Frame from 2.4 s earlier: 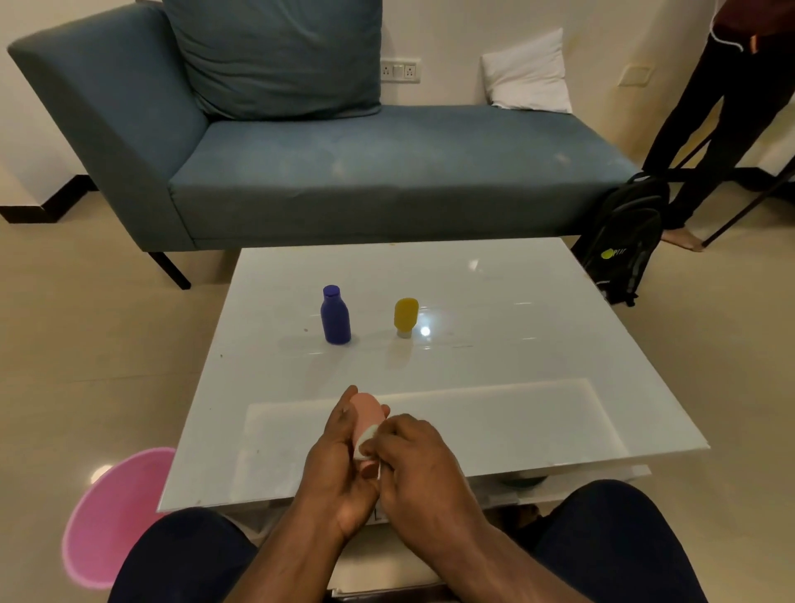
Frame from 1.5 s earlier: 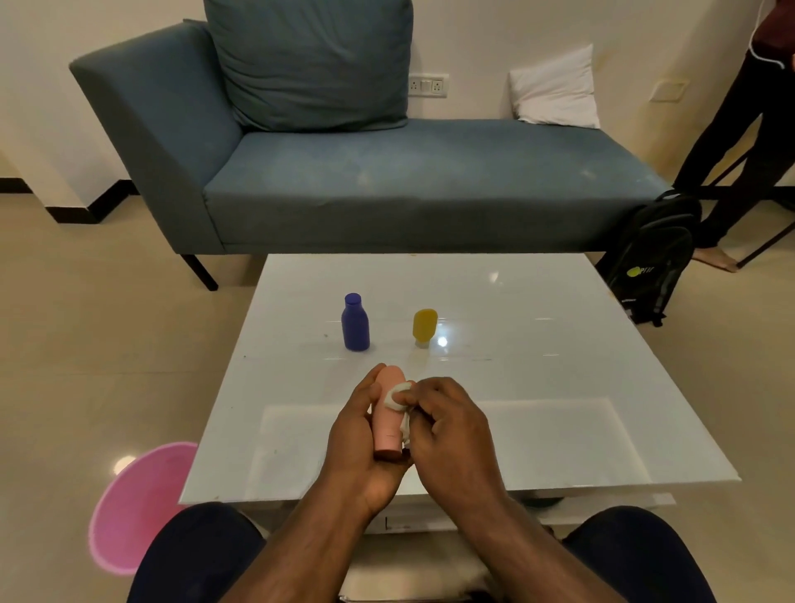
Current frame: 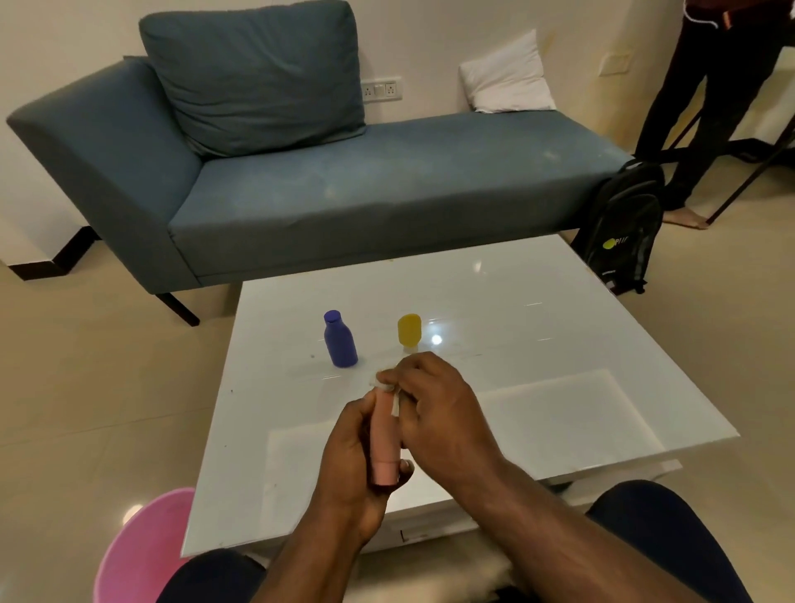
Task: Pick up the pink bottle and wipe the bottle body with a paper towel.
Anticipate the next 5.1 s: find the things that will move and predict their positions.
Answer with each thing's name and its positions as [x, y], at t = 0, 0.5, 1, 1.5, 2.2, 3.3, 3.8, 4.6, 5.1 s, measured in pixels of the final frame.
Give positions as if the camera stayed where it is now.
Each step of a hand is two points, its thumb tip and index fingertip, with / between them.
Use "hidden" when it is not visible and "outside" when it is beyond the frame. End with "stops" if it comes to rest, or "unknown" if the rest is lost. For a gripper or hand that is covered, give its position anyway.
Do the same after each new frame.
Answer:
pink bottle: [385, 435] [395, 428] [383, 437] [383, 430] [368, 416] [366, 416] [373, 416] [382, 420] [388, 423]
white paper towel: [389, 389] [397, 375] [390, 418] [387, 417] [372, 452] [377, 431] [388, 421] [387, 414] [392, 404]
left hand: [375, 396]/[403, 399] [373, 385]/[403, 401] [365, 386]/[393, 400] [363, 390]/[400, 401] [344, 382]/[383, 389] [347, 384]/[382, 395] [353, 386]/[368, 389] [366, 378]/[400, 374] [358, 378]/[396, 373]
right hand: [394, 388]/[383, 371] [414, 387]/[402, 371] [411, 426]/[388, 407] [400, 433]/[384, 409] [390, 469]/[373, 446] [395, 451]/[377, 432] [401, 438]/[389, 420] [402, 418]/[383, 406] [397, 415]/[387, 395]

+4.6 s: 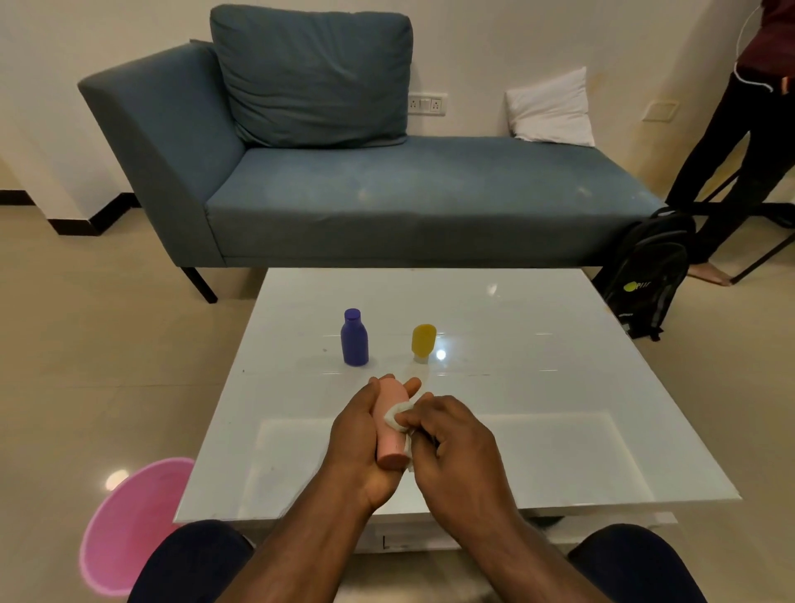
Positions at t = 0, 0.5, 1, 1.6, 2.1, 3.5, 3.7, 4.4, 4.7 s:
pink bottle: [391, 423] [397, 426] [405, 433] [396, 428] [399, 434] [402, 428] [393, 437] [400, 418] [403, 420]
white paper towel: [399, 416] [405, 408] [417, 388] [393, 414] [407, 398] [407, 386] [395, 407] [422, 409] [425, 408]
left hand: [382, 380]/[414, 381] [375, 378]/[411, 379] [378, 376]/[419, 396] [374, 376]/[409, 393] [386, 377]/[413, 399] [363, 371]/[409, 390] [359, 372]/[409, 392] [393, 370]/[392, 382] [389, 374]/[409, 387]
right hand: [413, 422]/[396, 408] [409, 420]/[401, 398] [420, 400]/[416, 382] [397, 426]/[391, 407] [418, 404]/[408, 392] [421, 398]/[409, 383] [389, 440]/[379, 414] [426, 395]/[418, 378] [426, 388]/[417, 372]

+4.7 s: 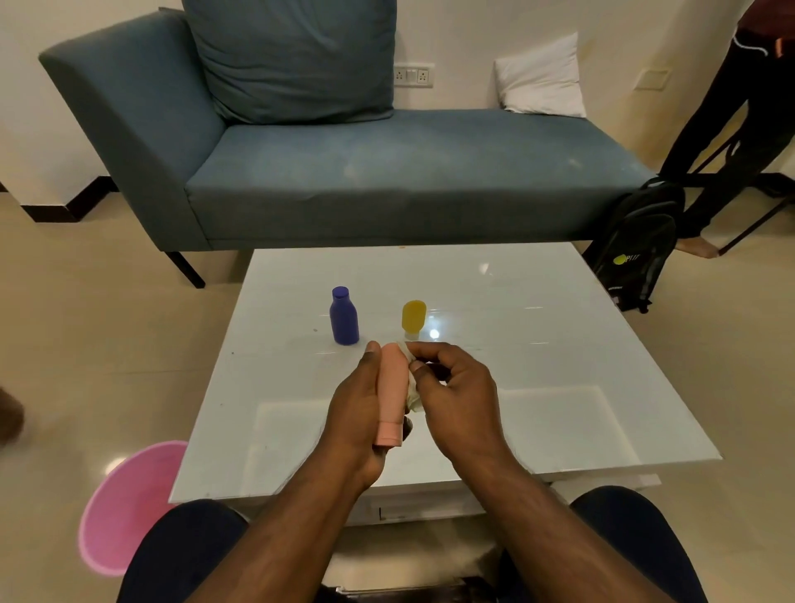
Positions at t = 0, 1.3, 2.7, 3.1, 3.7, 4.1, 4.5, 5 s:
pink bottle: [393, 393] [391, 402] [384, 392] [386, 390] [380, 393] [382, 388] [380, 391] [387, 376]
white paper towel: [412, 379] [397, 369] [381, 377] [384, 383] [377, 392] [378, 396] [385, 386] [389, 406]
left hand: [376, 348]/[398, 361] [379, 355]/[407, 369] [366, 344]/[406, 351] [373, 347]/[408, 353] [374, 352]/[405, 359] [373, 349]/[405, 352] [372, 347]/[402, 349] [371, 335]/[399, 340]
right hand: [414, 360]/[403, 344] [411, 377]/[397, 363] [389, 392]/[375, 375] [391, 401]/[376, 379] [389, 398]/[375, 382] [386, 409]/[374, 388] [396, 396]/[383, 379] [391, 421]/[378, 397]

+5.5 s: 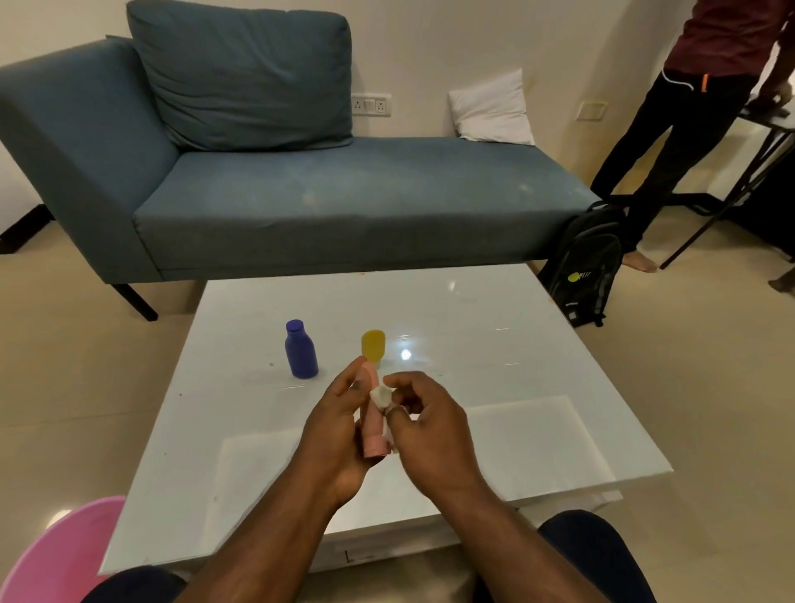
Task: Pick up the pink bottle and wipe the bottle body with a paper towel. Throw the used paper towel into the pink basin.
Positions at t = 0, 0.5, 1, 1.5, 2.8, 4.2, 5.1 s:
pink bottle: [373, 412] [399, 405] [418, 375] [432, 344] [434, 342] [434, 342] hidden
white paper towel: [383, 400] [423, 413] [445, 394] [451, 361] [454, 373] [278, 393] [38, 522]
left hand: [366, 373]/[379, 368] [389, 385]/[385, 376] [417, 367]/[413, 353] [436, 342]/[431, 327] [444, 364]/[434, 362] [262, 404]/[262, 391] [27, 548]/[17, 530]
right hand: [389, 398]/[385, 380] [423, 385]/[417, 378] [434, 364]/[430, 358] [446, 340]/[439, 334] [453, 356]/[449, 344] [284, 385]/[295, 372] [64, 508]/[62, 495]

